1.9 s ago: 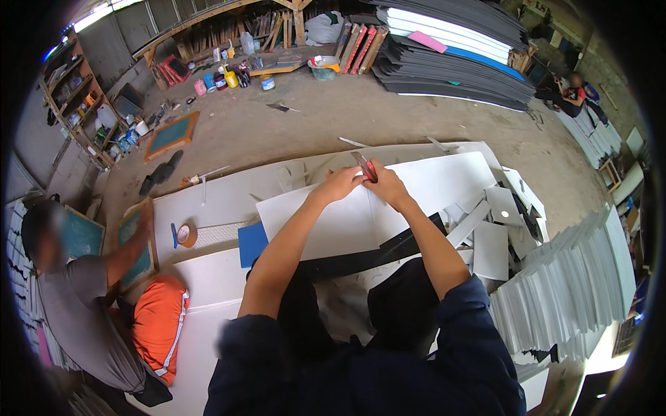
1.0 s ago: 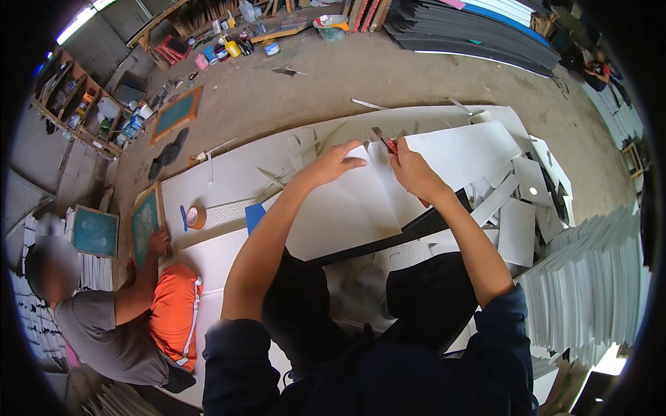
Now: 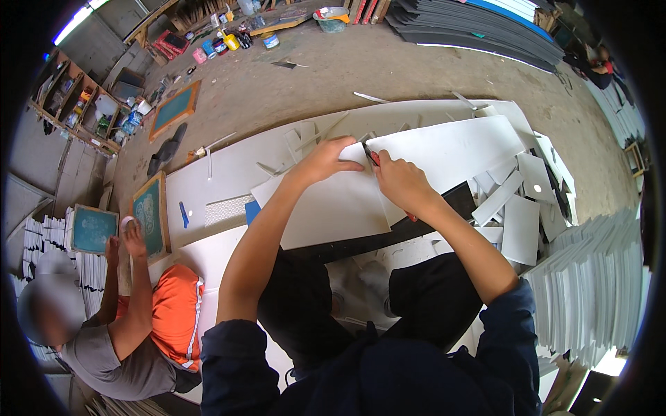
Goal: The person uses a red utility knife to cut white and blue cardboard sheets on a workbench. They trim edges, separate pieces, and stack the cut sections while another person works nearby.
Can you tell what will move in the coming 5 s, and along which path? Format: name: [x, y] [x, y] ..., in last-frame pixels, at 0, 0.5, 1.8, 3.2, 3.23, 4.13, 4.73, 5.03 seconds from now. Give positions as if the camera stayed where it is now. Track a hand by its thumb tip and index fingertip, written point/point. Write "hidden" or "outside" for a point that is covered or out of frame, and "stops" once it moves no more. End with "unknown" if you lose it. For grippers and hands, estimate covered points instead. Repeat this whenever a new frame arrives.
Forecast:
red utility knife: [376, 159] [387, 154] [427, 123] [422, 161] [426, 159] [439, 186] [433, 189] [433, 189]
white rectangular sheet: [325, 203] [331, 165] [351, 119] [345, 172] [345, 172] [383, 199] stops
blue rectangular sheet: [253, 212] [253, 212] [253, 212] [253, 212] [253, 212] [289, 207] [290, 211] [285, 213]
left hand: [361, 170]/[356, 149] [346, 150]/[340, 135] [277, 125]/[257, 117] [315, 181]/[302, 181] [315, 182]/[302, 181] [335, 209]/[331, 196] [277, 217]/[265, 210] [260, 233]/[248, 233]
right hand: [378, 168]/[386, 166] [388, 160]/[395, 157] [412, 128]/[424, 115] [421, 156]/[424, 157] [423, 157]/[426, 159] [434, 188]/[442, 183] [341, 193]/[345, 177] [325, 216]/[327, 192]

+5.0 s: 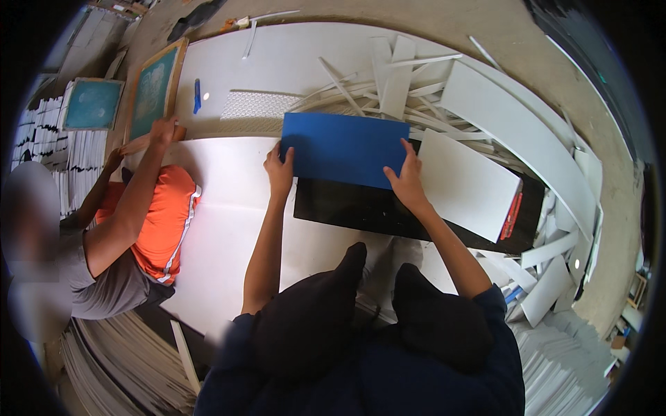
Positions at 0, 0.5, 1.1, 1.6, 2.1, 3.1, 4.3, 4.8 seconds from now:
white rectangular sheet: [466, 185] [466, 185] [466, 185] [480, 134] [459, 176] [452, 147] stops
blue rectangular sheet: [344, 150] [456, 137] [451, 192] [460, 172] [450, 186] [437, 183] stops
left hand: [292, 151]/[277, 143] [375, 124]/[373, 102] [404, 179]/[400, 154] [412, 142]/[400, 119] [400, 167]/[386, 138] [389, 168]/[384, 147] stops
right hand: [390, 169]/[405, 140] [510, 177]/[534, 158] [494, 218]/[509, 208] [507, 194]/[520, 185] [493, 212]/[510, 200] [485, 203]/[500, 196] stops

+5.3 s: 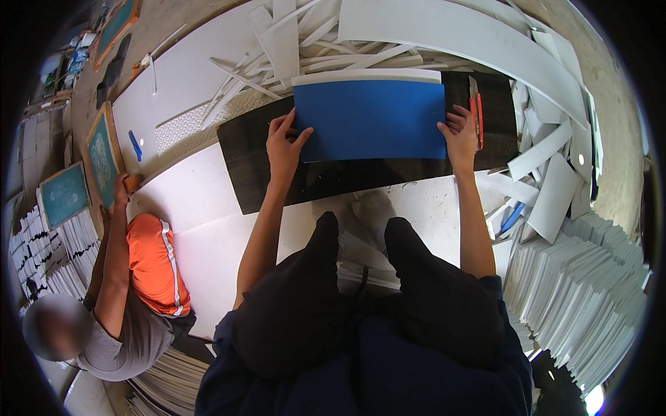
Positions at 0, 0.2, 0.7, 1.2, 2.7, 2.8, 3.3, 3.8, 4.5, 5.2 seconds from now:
white rectangular sheet: [367, 76] [367, 76] [366, 76] [367, 77] [403, 85] [404, 86] [382, 77] [424, 101] [424, 108] [436, 130]
blue rectangular sheet: [369, 121] [369, 120] [370, 120] [369, 121] [387, 123] [385, 124] [381, 125] [379, 115] stops
left hand: [313, 129]/[295, 109] [313, 130]/[295, 109] [313, 132]/[296, 109] [313, 133]/[294, 106] [322, 111]/[316, 88] [318, 108]/[308, 87] [345, 142]/[319, 142] [343, 90]/[336, 74] [362, 117]/[335, 91] [366, 80]/[339, 18]
right hand: [439, 124]/[455, 107] [439, 124]/[455, 107] [439, 123]/[455, 106] [438, 125]/[459, 105] [441, 154]/[463, 136] [445, 155]/[470, 136] [404, 102]/[399, 74] [409, 124]/[430, 97] [415, 116]/[435, 96] [526, 119]/[528, 115]

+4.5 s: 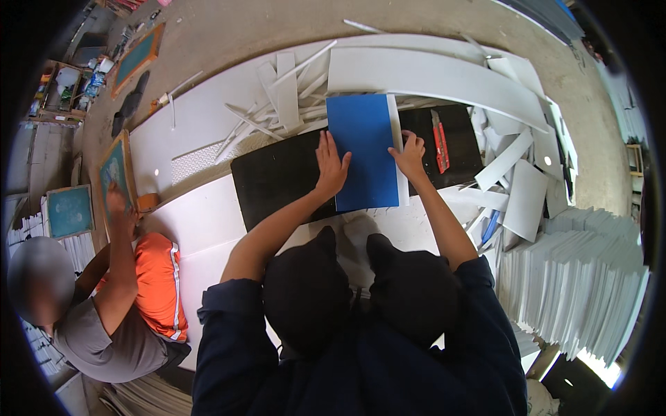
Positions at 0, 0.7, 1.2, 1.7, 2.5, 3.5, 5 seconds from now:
red utility knife: [440, 142] [440, 142] [437, 135] [420, 128] [390, 112] [399, 187] [392, 130]
white rectangular sheet: [398, 140] [403, 150] [403, 150] [403, 150] [403, 150] [403, 150] [417, 165]
blue rectangular sheet: [363, 152] [363, 151] [363, 151] [363, 151] [363, 151] [363, 151] [364, 173]
left hand: [349, 152]/[327, 132] [348, 118]/[328, 72] [378, 140]/[377, 120] [374, 142]/[377, 123] [376, 135]/[378, 115] [375, 133]/[377, 111] [382, 146]/[383, 127]
right hand: [392, 149]/[406, 131] [478, 130]/[481, 128] [430, 150]/[443, 139] [416, 143]/[424, 134] [388, 121]/[394, 123] [400, 201]/[405, 196] [390, 140]/[397, 134]

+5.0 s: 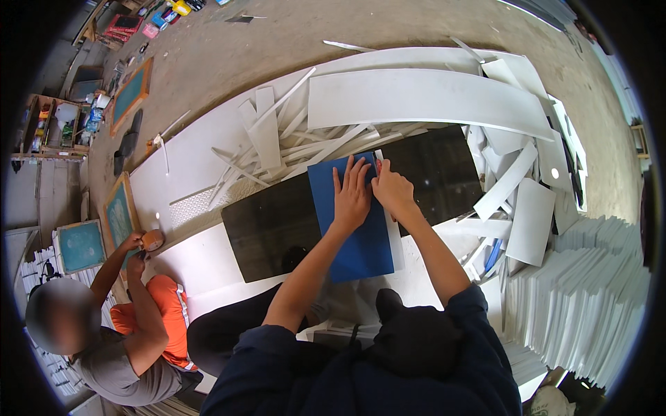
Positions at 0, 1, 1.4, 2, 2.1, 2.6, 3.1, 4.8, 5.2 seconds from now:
red utility knife: [378, 166] [388, 175] [377, 161] [398, 195] [387, 175] [378, 165] [398, 221] [388, 225] [386, 221]
white rectangular sheet: [392, 227] [387, 217] [387, 217] [387, 217] [387, 217] [387, 217] [387, 217] [387, 217] [392, 205]
left hand: [368, 186]/[367, 165] [369, 183]/[366, 160] [370, 184]/[367, 161] [368, 183]/[366, 159] [369, 183]/[366, 159] [371, 184]/[367, 160] [368, 182]/[365, 159] [375, 227]/[372, 208] [372, 273]/[376, 229]
right hand: [377, 177]/[385, 169] [387, 181]/[394, 181] [377, 168]/[382, 170] [396, 203]/[403, 202] [387, 183]/[394, 183] [377, 173]/[383, 174] [397, 226]/[403, 224] [389, 230]/[393, 229] [387, 226]/[391, 225]

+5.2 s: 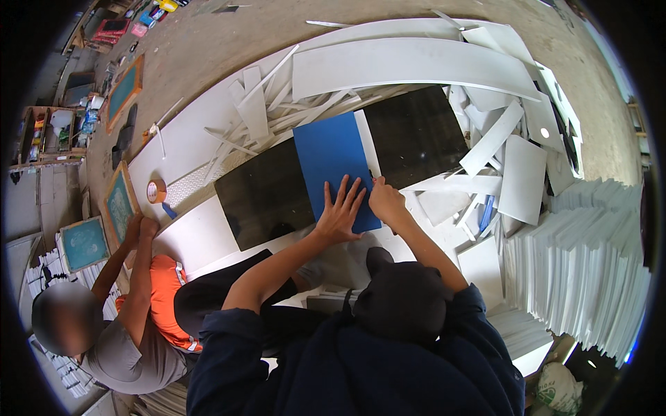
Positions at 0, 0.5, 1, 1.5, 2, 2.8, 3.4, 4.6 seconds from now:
red utility knife: [374, 181] [367, 131] [376, 131] [370, 137] [369, 131] [374, 157] [384, 191] [371, 145]
white rectangular sheet: [368, 151] [358, 101] [365, 111] stops
blue rectangular sheet: [336, 175] [331, 129] stops
left hand: [362, 234]/[363, 188] [366, 183]/[358, 139] [366, 157]/[359, 136] [363, 148]/[359, 126] stops
right hand: [374, 186]/[379, 185] [367, 136]/[373, 135] [374, 139]/[382, 140] [368, 145]/[377, 143] [368, 135]/[376, 136] [375, 162]/[381, 162] [383, 197]/[389, 197] [371, 149]/[377, 148]

